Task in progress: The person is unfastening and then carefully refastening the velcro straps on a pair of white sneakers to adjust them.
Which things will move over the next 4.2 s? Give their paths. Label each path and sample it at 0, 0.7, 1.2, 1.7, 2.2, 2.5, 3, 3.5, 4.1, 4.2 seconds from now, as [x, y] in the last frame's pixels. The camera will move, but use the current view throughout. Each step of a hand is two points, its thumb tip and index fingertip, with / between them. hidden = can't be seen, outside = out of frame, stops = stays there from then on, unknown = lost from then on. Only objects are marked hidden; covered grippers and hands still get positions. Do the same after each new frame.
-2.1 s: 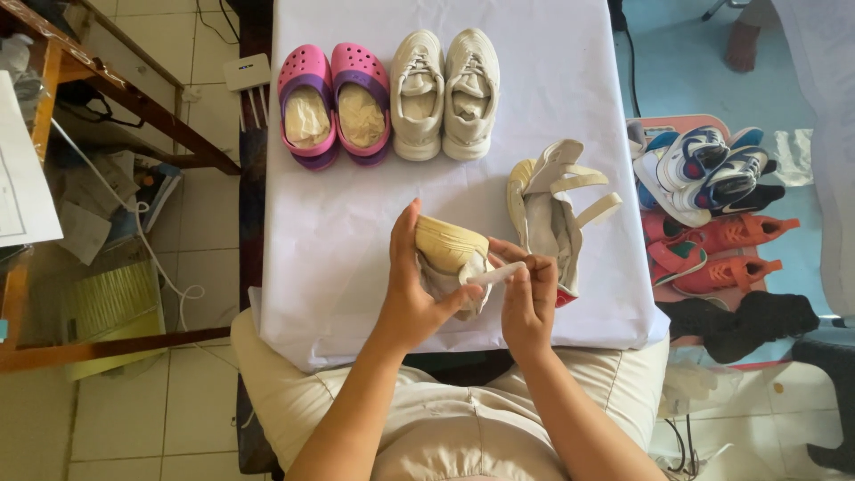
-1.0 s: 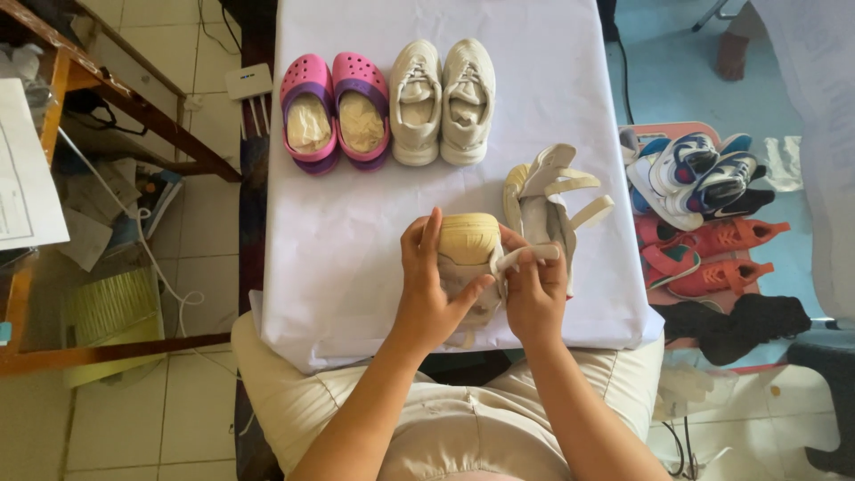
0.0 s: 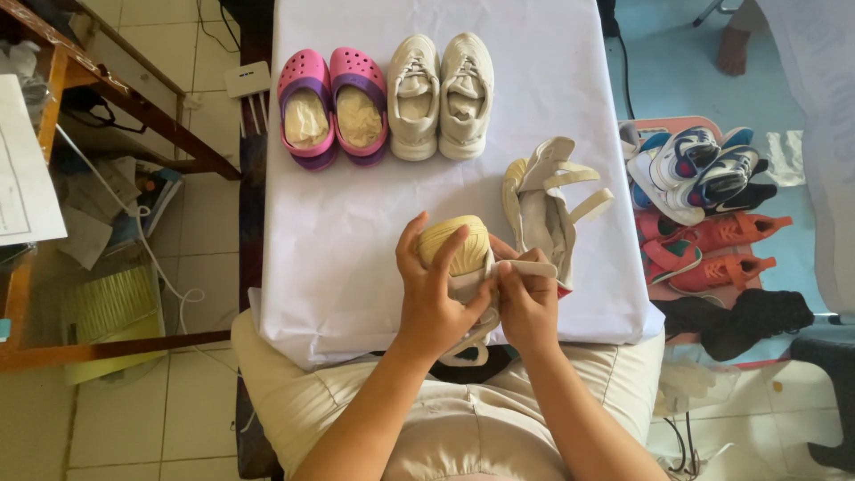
white velcro sneaker with yellowed toe and red heel: [461, 278] [466, 272] [465, 272] [464, 272] [466, 272] [454, 274] [463, 274] [451, 256] stops
left hand: [490, 281]/[463, 231] [492, 268]/[496, 253] [481, 274]/[426, 217] [481, 270]/[423, 220] [473, 273]/[428, 220] [484, 270]/[416, 219] [485, 263]/[434, 223] [479, 268]/[429, 215] [488, 277]/[463, 257] [489, 277]/[469, 255]
right hand: [501, 262]/[513, 286] [511, 254]/[520, 270] [511, 255]/[521, 277] [497, 271]/[508, 275] [489, 279]/[499, 282] [501, 276]/[506, 286] [524, 272]/[528, 287] [501, 260]/[511, 277] [474, 276]/[488, 272] [470, 281]/[486, 271]

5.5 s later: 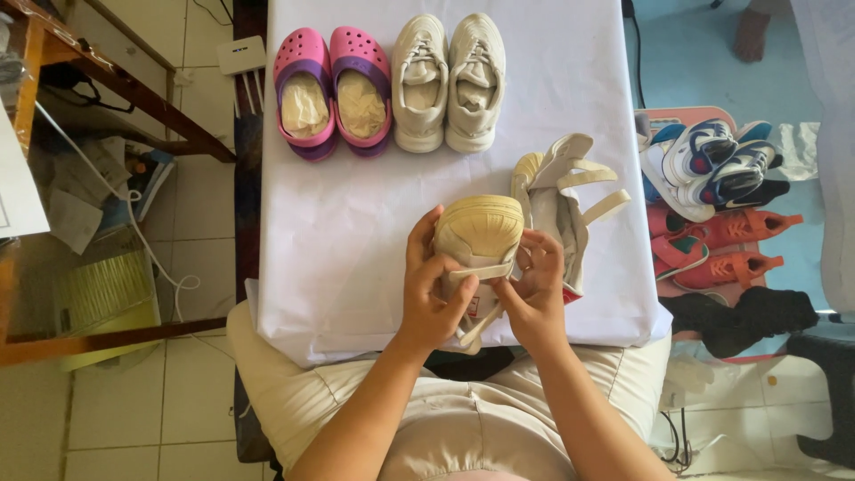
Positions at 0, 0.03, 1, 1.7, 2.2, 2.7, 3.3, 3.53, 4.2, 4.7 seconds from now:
white velcro sneaker with yellowed toe and red heel: [476, 267] [476, 267] [477, 267] [476, 256] [473, 253] [476, 255] [477, 254] [466, 254] [456, 249] [457, 248]
left hand: [473, 279]/[463, 281] [473, 278]/[462, 280] [469, 267]/[453, 272] [469, 252]/[448, 255] [460, 243]/[443, 249] [470, 248]/[422, 206] [457, 227]/[439, 202] [449, 218]/[429, 203] [442, 213]/[425, 213] [451, 213]/[445, 206]
right hand: [490, 276]/[527, 236] [490, 276]/[527, 236] [496, 269]/[528, 236] [498, 248]/[516, 210] [494, 245]/[515, 207] [498, 249]/[522, 215] [498, 237]/[512, 208] [481, 217]/[490, 201] [473, 214]/[480, 200] [465, 218]/[470, 200]

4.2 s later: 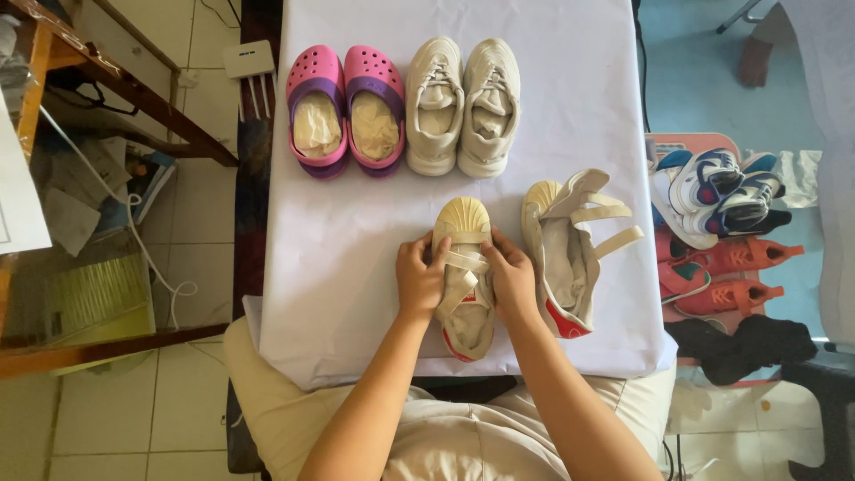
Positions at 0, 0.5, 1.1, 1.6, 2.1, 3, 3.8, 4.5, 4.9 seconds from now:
left hand: [452, 240]/[434, 237] [461, 242]/[456, 234] [459, 243]/[458, 235] [444, 249]/[447, 234] [444, 247]/[445, 238] [463, 275]/[447, 256] [451, 275]/[454, 269] [457, 223]/[457, 216] [498, 251]/[504, 215]
right hand: [484, 244]/[491, 229] [475, 246]/[480, 228] [481, 244]/[478, 232] [475, 246]/[475, 233] [476, 248]/[477, 234] [475, 294]/[507, 248] [496, 281]/[499, 256] stops

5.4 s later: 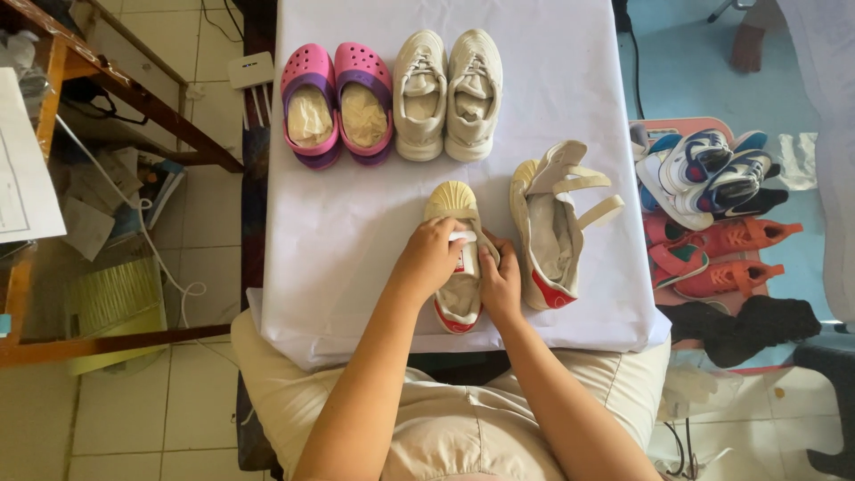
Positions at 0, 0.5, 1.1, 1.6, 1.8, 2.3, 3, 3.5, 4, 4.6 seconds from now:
white velcro sneaker with yellowed toe and red heel: [546, 228] [546, 228] [546, 228] [546, 228] [546, 228] [546, 228] [550, 224] [551, 171] [550, 162] [550, 162]
right hand: [485, 248]/[483, 247] [486, 246]/[484, 252] [481, 250]/[484, 250] [478, 251]/[484, 251] [477, 251]/[482, 253] [511, 242]/[492, 239] [546, 295]/[561, 274] [546, 235]/[564, 221] [550, 224]/[550, 216] [475, 227]/[479, 234]

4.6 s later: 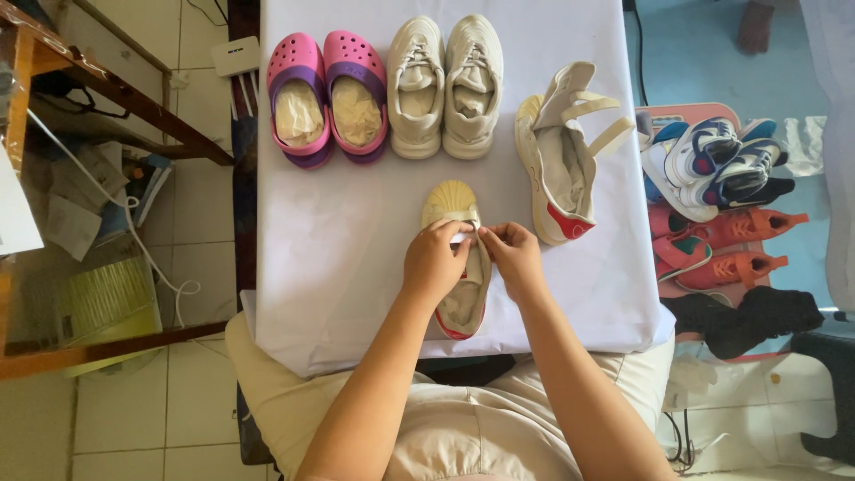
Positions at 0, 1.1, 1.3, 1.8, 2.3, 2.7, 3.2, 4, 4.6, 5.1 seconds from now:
left hand: [467, 239]/[471, 230] [471, 243]/[469, 234] [479, 239]/[474, 223] [492, 248]/[478, 226] [493, 250]/[475, 225] [496, 251]/[468, 209] [496, 250]/[467, 211] [496, 251]/[467, 214] [495, 250]/[481, 221] [480, 252]/[475, 233]
right hand: [478, 230]/[481, 237] [480, 230]/[479, 239] [484, 231]/[481, 240] [490, 226]/[484, 235] [486, 229]/[483, 235] [492, 233]/[491, 239] [494, 234]/[495, 237] [497, 236]/[497, 239] [500, 233]/[503, 239] [501, 235]/[504, 238]

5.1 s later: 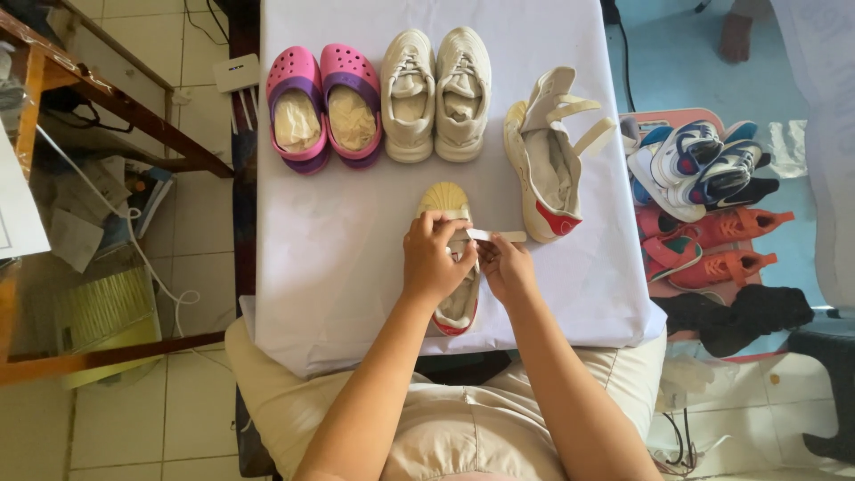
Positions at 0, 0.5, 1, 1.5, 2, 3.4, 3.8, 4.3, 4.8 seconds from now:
white velcro sneaker with yellowed toe and red heel: [452, 258] [451, 258] [451, 259] [452, 256] [453, 251] [480, 233] stops
left hand: [473, 246]/[467, 229] [471, 245]/[465, 215] [472, 247]/[470, 223] [468, 228]/[458, 233] [465, 228]/[422, 214] [475, 262]/[465, 256] [471, 256]/[455, 256] [470, 250]/[458, 245] [465, 247]/[454, 243]
right hand: [494, 233]/[497, 236] [499, 228]/[501, 232] [489, 219]/[490, 229] [481, 237]/[486, 224] [466, 254]/[497, 218] [485, 267]/[528, 209] [484, 267]/[525, 210] stops

